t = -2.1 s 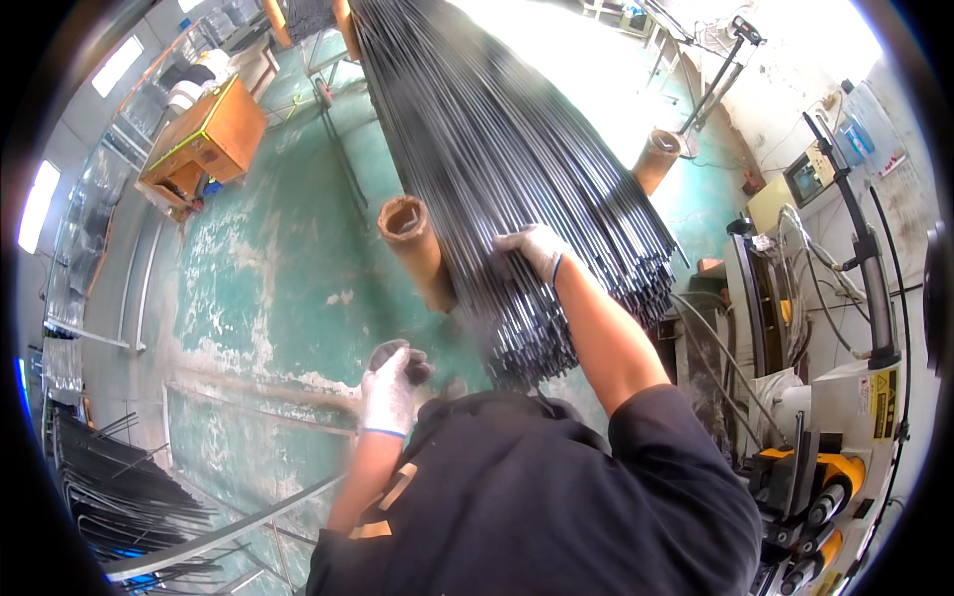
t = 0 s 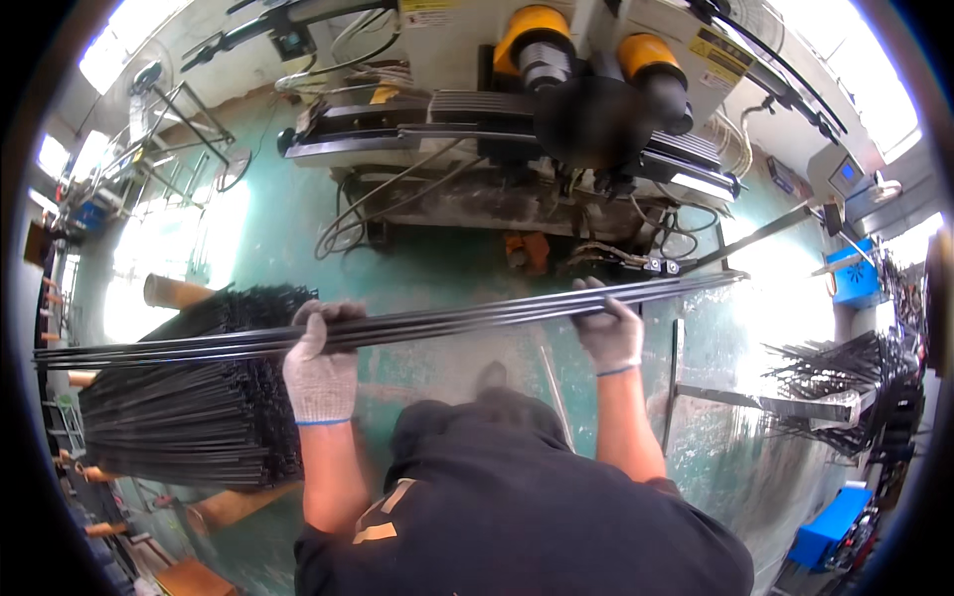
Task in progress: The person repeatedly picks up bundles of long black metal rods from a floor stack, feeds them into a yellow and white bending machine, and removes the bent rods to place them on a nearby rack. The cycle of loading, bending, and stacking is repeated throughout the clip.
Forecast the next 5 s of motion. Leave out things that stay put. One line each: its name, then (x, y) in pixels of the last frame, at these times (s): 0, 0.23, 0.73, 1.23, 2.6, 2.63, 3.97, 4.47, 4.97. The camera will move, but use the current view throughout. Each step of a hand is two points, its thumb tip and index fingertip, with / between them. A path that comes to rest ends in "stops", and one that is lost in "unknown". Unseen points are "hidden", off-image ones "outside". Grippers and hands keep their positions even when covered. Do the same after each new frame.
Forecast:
bundle of long black metal rods: (432, 322) (459, 270) (515, 168) (525, 164) (505, 186) (505, 183) (406, 136) (493, 142) (517, 244)
left hand: (308, 313)/(318, 304) (240, 241)/(260, 228) (276, 130)/(290, 126) (363, 102)/(380, 101) (345, 109)/(361, 108) (347, 110)/(363, 109) (193, 161)/(199, 158) (176, 181)/(190, 175) (351, 241)/(352, 230)
right hand: (611, 294)/(599, 278) (638, 242)/(630, 239) (636, 146)/(629, 140) (604, 136)/(606, 134) (611, 163)/(624, 152) (610, 161)/(627, 151) (527, 287)/(536, 287) (519, 239)/(512, 254) (578, 253)/(582, 256)

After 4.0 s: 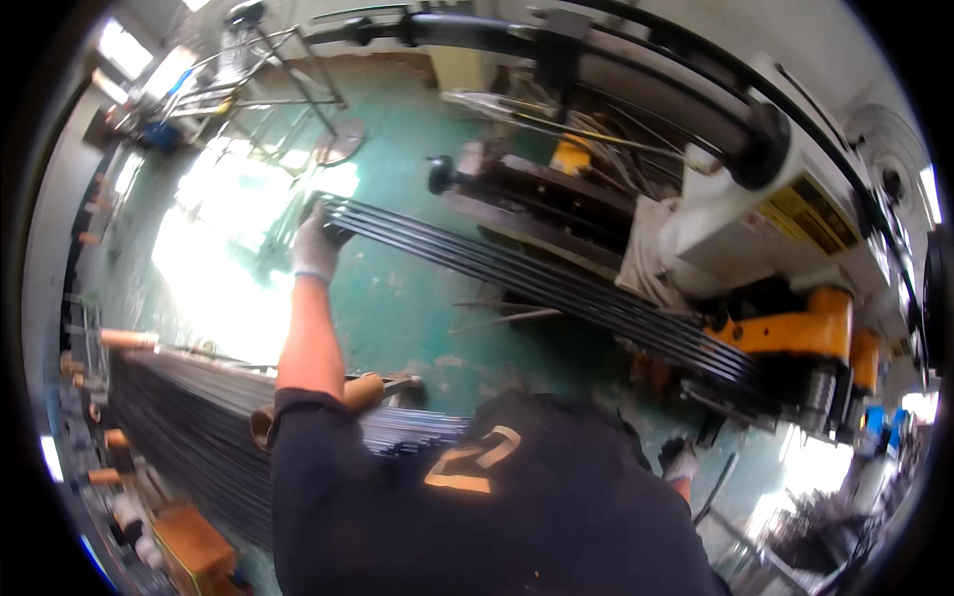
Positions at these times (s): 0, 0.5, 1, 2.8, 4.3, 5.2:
bundle of long black metal rods: (656, 328) (722, 364) (665, 399) (819, 403) (769, 355) (768, 353)
left hand: (319, 204)/(330, 199) (288, 226)/(309, 215) (524, 370)/(527, 356) (689, 257)/(673, 204) unknown
right hand: (665, 456)/(669, 453) (686, 430)/(671, 436) (709, 427)/(710, 426) (758, 438)/(758, 432) (820, 382)/(824, 375) (821, 382)/(823, 374)

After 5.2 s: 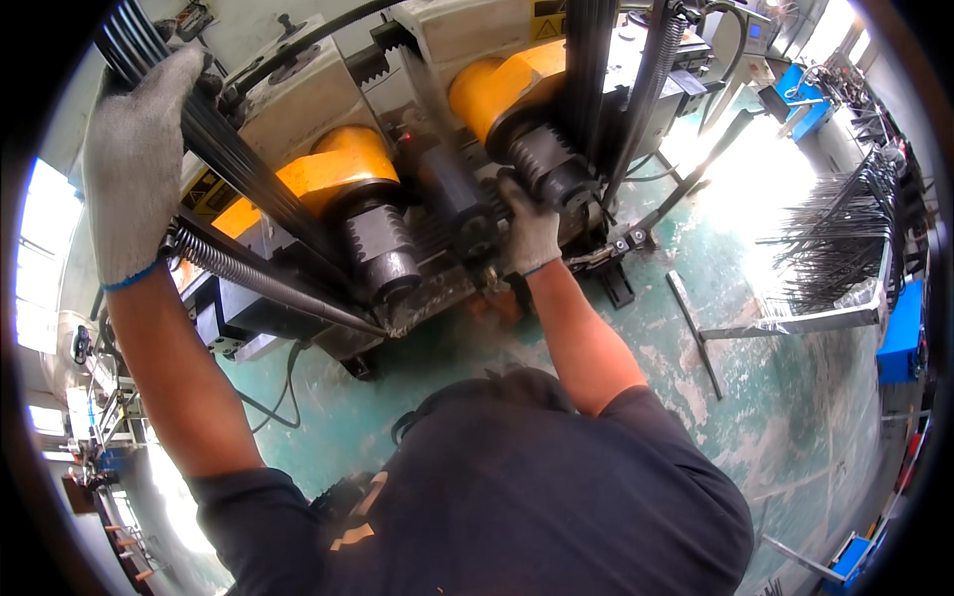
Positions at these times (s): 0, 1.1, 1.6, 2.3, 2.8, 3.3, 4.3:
bundle of long black metal rods: (447, 231) (440, 238) (443, 239) (506, 506) outside outside hidden
left hand: (175, 98)/(185, 68) (176, 150)/(179, 136) (217, 100)/(194, 89) outside outside outside outside
right hand: (506, 188)/(508, 176) (502, 201)/(501, 187) (504, 212)/(501, 188) (514, 351)/(499, 341) (401, 557)/(395, 551) outside outside

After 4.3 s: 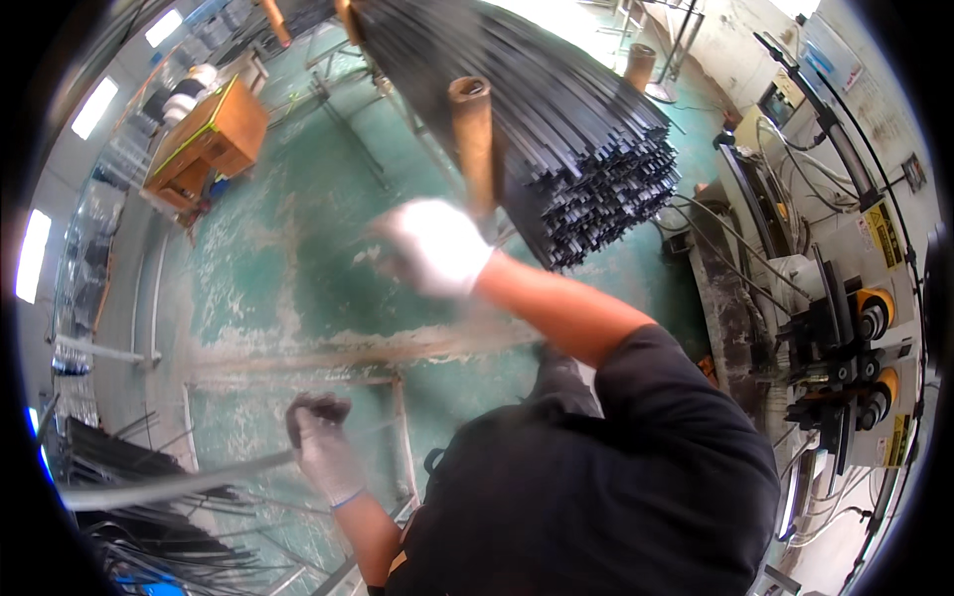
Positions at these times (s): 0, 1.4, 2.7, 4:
bundle of long black metal rods: hidden hidden (628, 188) (843, 329)
left hand: (296, 412)/(306, 397) (518, 158)/(517, 158) (626, 132)/(634, 142) (795, 165)/(796, 178)
right hand: (402, 263)/(394, 237) (579, 128)/(592, 142) (722, 406)/(728, 403) (852, 404)/(852, 400)

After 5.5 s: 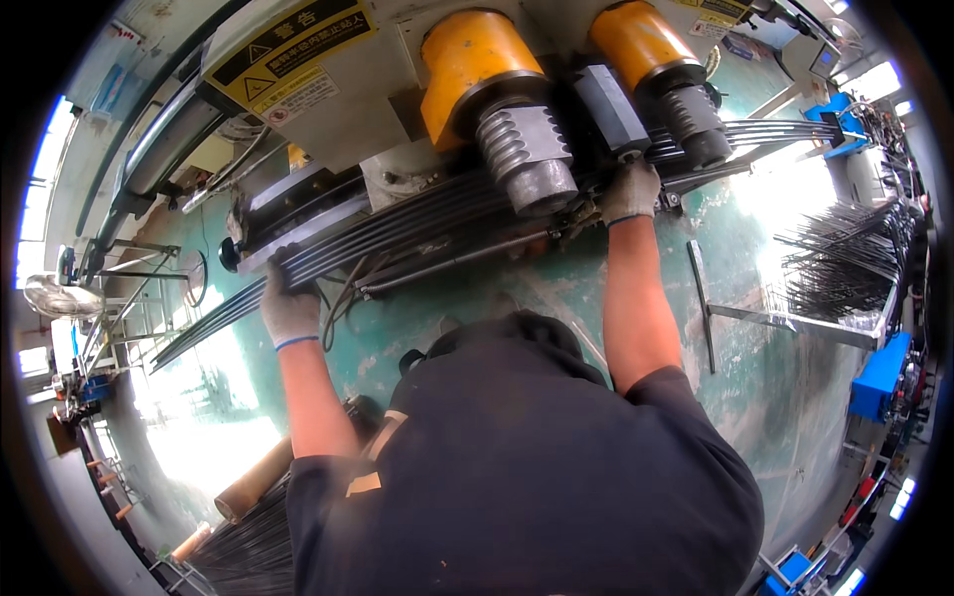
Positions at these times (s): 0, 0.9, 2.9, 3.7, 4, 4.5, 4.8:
bundle of long black metal rods: (477, 197) (476, 205) (322, 259) (479, 224) stops
left hand: (269, 264)/(277, 250) (247, 324)/(268, 290) (161, 363)/(162, 348) (238, 364)/(255, 351) (358, 325)/(370, 313) (366, 322)/(365, 311) (319, 319)/(317, 302)
right hand: (618, 151)/(614, 148) (623, 155)/(630, 150) (560, 304)/(560, 315) (556, 277)/(557, 286) (582, 259)/(584, 266) (603, 311)/(603, 319) (602, 264)/(602, 265)

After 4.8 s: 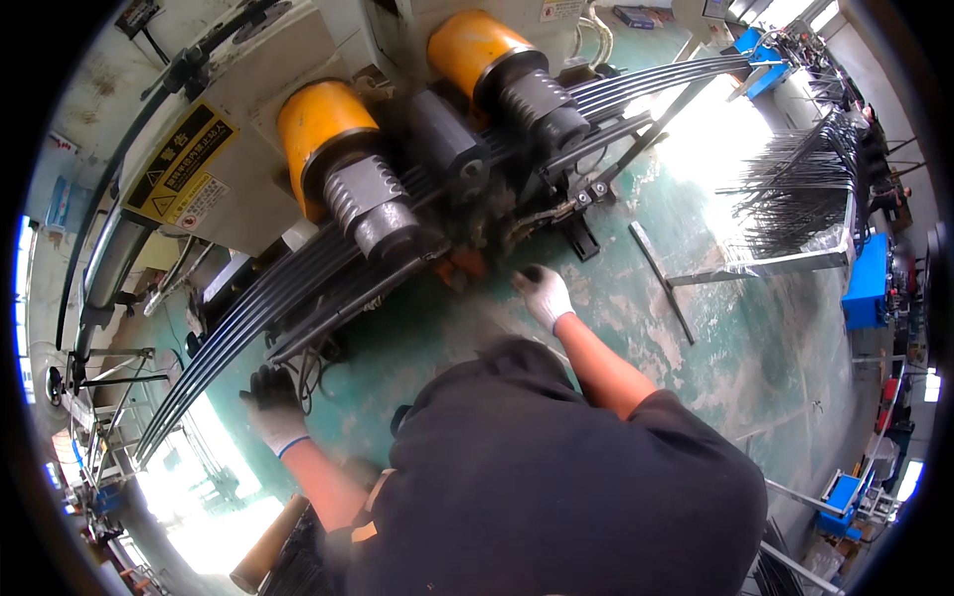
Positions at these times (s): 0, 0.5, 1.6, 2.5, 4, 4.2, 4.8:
left hand: (274, 392)/(268, 377) (193, 381)/(207, 346) (96, 95)/(111, 73) outside (193, 17)/(183, 18) (190, 17)/(180, 18) (190, 24)/(180, 37)
right hand: (517, 275)/(521, 276) (494, 166)/(490, 158) (477, 141)/(481, 127) (481, 140)/(478, 126) (480, 158)/(471, 144) (477, 158)/(471, 144) (478, 171)/(472, 147)

